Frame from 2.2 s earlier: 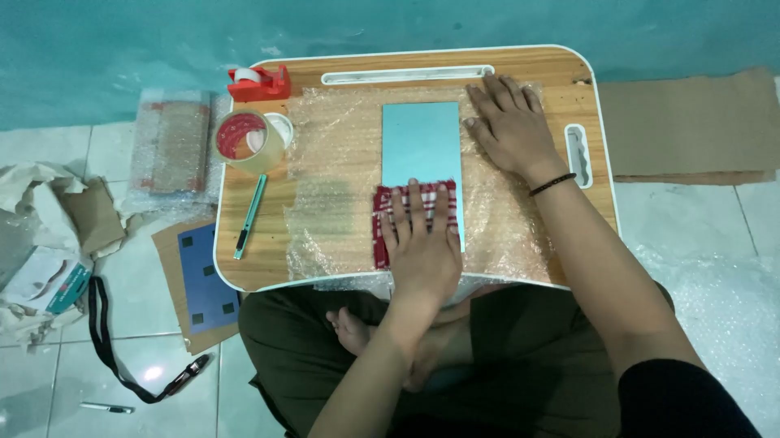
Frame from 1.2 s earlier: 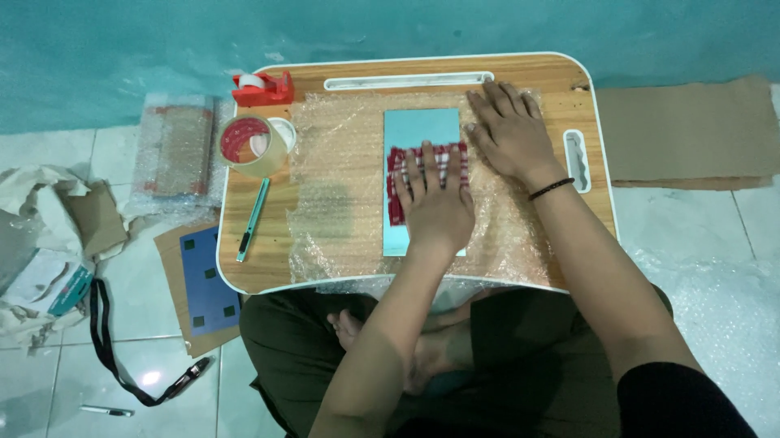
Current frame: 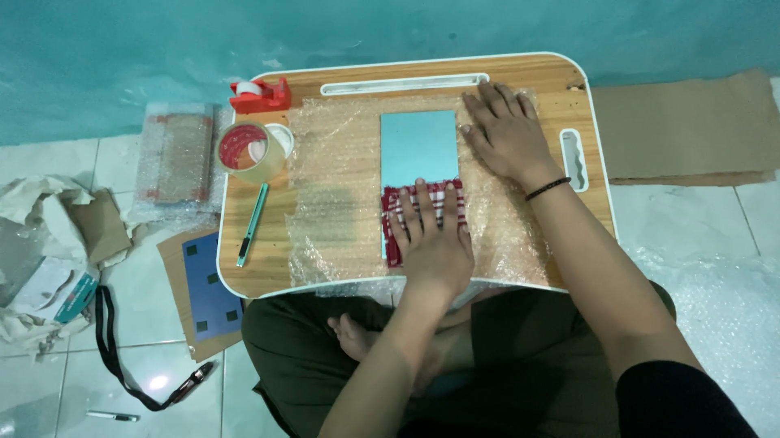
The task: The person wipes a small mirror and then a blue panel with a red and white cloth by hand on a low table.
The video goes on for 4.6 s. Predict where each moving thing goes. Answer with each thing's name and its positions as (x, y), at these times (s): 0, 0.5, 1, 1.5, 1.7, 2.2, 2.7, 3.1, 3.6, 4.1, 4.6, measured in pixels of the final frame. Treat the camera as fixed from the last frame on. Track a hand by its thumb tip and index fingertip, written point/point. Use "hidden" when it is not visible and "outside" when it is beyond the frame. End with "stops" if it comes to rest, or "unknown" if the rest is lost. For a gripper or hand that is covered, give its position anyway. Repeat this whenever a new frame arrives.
red and white checked cloth: (424, 221) (419, 133) (423, 188) (418, 139) (418, 137) (414, 188) (410, 146) (407, 161) (419, 148) (413, 146) (411, 149)
left hand: (459, 226)/(447, 189) (452, 133)/(442, 103) (455, 192)/(446, 159) (451, 142)/(443, 112) (451, 139)/(441, 109) (447, 192)/(436, 159) (441, 146)/(430, 118) (438, 163)/(427, 133) (453, 153)/(443, 121) (445, 148)/(436, 120) (444, 155)/(436, 122)

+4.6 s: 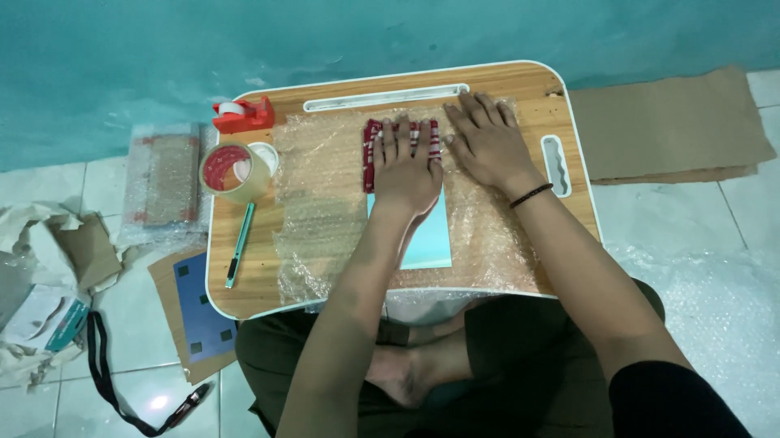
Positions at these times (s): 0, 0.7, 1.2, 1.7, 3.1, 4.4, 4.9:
red and white checked cloth: (401, 155) (392, 149) (411, 199) (417, 209) (410, 159) (380, 165) (374, 188)
left hand: (434, 159)/(424, 126) (425, 156)/(421, 119) (442, 216)/(448, 176) (450, 228)/(450, 184) (444, 166)/(438, 129) (410, 169)/(382, 140) (412, 190)/(380, 163)

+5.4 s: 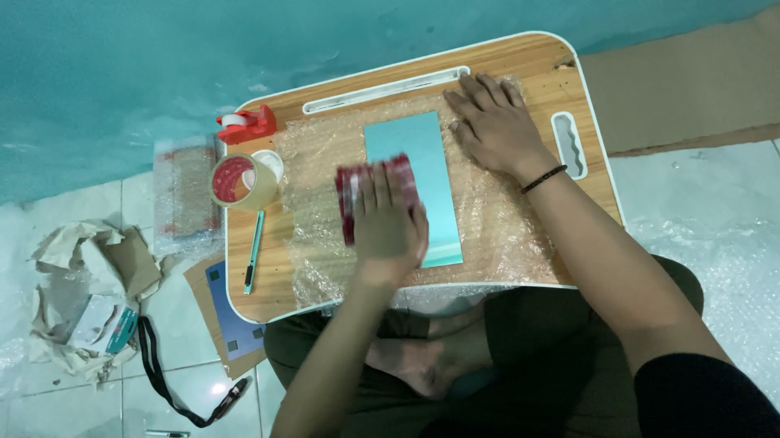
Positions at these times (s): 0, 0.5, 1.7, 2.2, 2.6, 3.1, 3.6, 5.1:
red and white checked cloth: (378, 201) (368, 151) (378, 235) (369, 250) (382, 257) (431, 231) (389, 137) (404, 414)
left hand: (420, 206)/(387, 173) (399, 150)/(378, 123) (418, 251)/(391, 209) (414, 263)/(381, 225) (430, 268)/(391, 232) (476, 250)/(451, 208) (427, 145)/(403, 112) (391, 380)/(425, 384)
right hand: (457, 125)/(452, 91) (454, 124)/(449, 91) (454, 124)/(449, 92) (455, 124)/(452, 93) (454, 125)/(450, 93) (455, 127)/(450, 94) (452, 127)/(449, 91) (470, 156)/(441, 139)

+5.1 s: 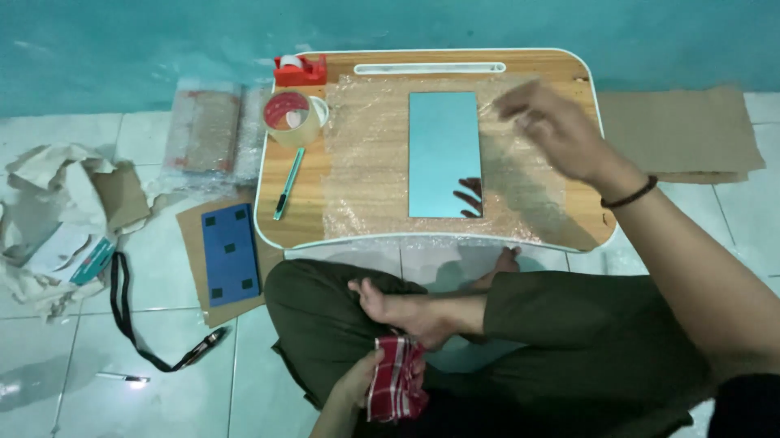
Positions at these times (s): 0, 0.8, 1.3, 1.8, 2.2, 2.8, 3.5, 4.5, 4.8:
red and white checked cloth: (396, 380) (428, 396) (444, 339) (472, 241) (462, 224) (458, 243) (446, 148) (428, 138) (442, 124)
left hand: (387, 347)/(417, 354) (407, 369)/(441, 378) (431, 318)/(442, 323) (431, 216)/(449, 212) (438, 215)/(452, 209) (448, 246)/(453, 245) (418, 214)/(415, 179) (418, 211)/(417, 187) (418, 211)/(417, 188)
right hand: (523, 125)/(501, 108) (495, 319)/(519, 330) (511, 364)/(457, 309) (498, 241)/(492, 234) (494, 215)/(491, 221) (466, 232)/(479, 205) (463, 137)/(457, 134) (435, 138)/(439, 135) (448, 123)/(453, 119)

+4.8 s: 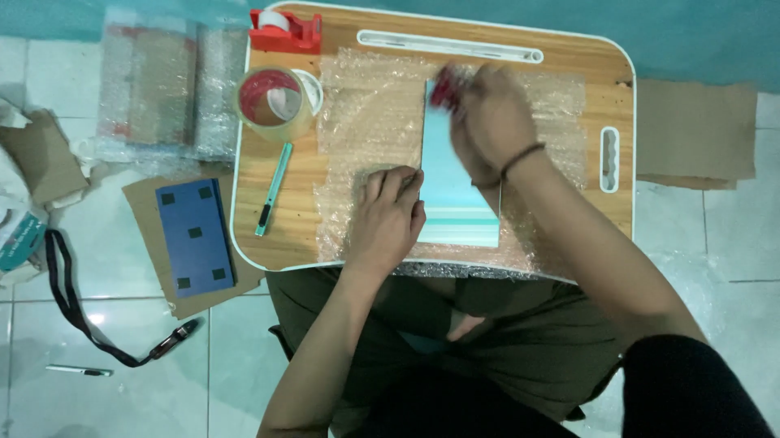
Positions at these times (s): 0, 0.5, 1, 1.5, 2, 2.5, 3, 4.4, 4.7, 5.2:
red and white checked cloth: (456, 92) (438, 105) (459, 118) (439, 114) (440, 122) (450, 143) (458, 101) (458, 165) (467, 147) (439, 218)
left hand: (420, 201)/(422, 173) (421, 201)/(422, 174) (422, 202)/(426, 173) (423, 203)/(425, 176) (416, 198)/(422, 173) (417, 195)/(415, 175) (417, 203)/(417, 172) (380, 196)/(380, 165) stops
right hand: (465, 95)/(469, 89) (448, 115)/(450, 111) (454, 133)/(457, 132) (436, 133)/(436, 127) (438, 146)/(436, 129) (449, 159)/(452, 151) (463, 118)/(464, 113) (451, 183)/(453, 169) (465, 173)/(460, 148) (436, 243)/(426, 226)

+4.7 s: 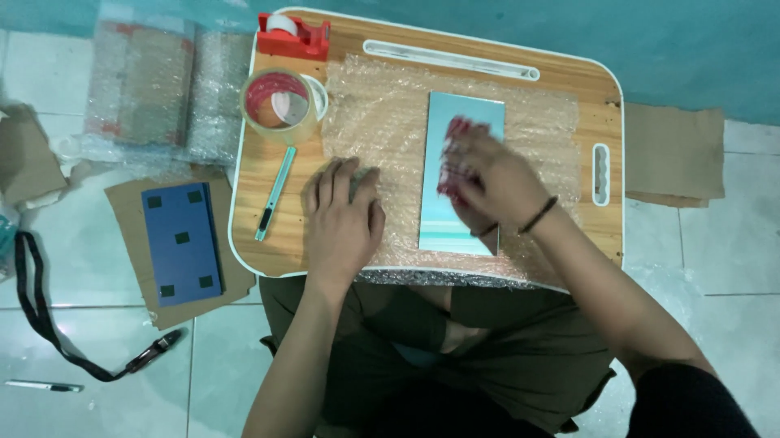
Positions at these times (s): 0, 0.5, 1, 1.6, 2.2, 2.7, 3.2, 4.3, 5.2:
red and white checked cloth: (461, 158) (433, 226) (465, 195) (490, 191) (501, 191) (472, 234) (493, 202) (464, 207) (444, 111)
right hand: (458, 183)/(454, 159) (430, 250)/(420, 234) (455, 208)/(461, 196) (491, 209)/(482, 193) (495, 204)/(491, 193) (466, 255)/(460, 235) (485, 210)/(488, 195) (480, 228)/(466, 217) (434, 142)/(426, 131)

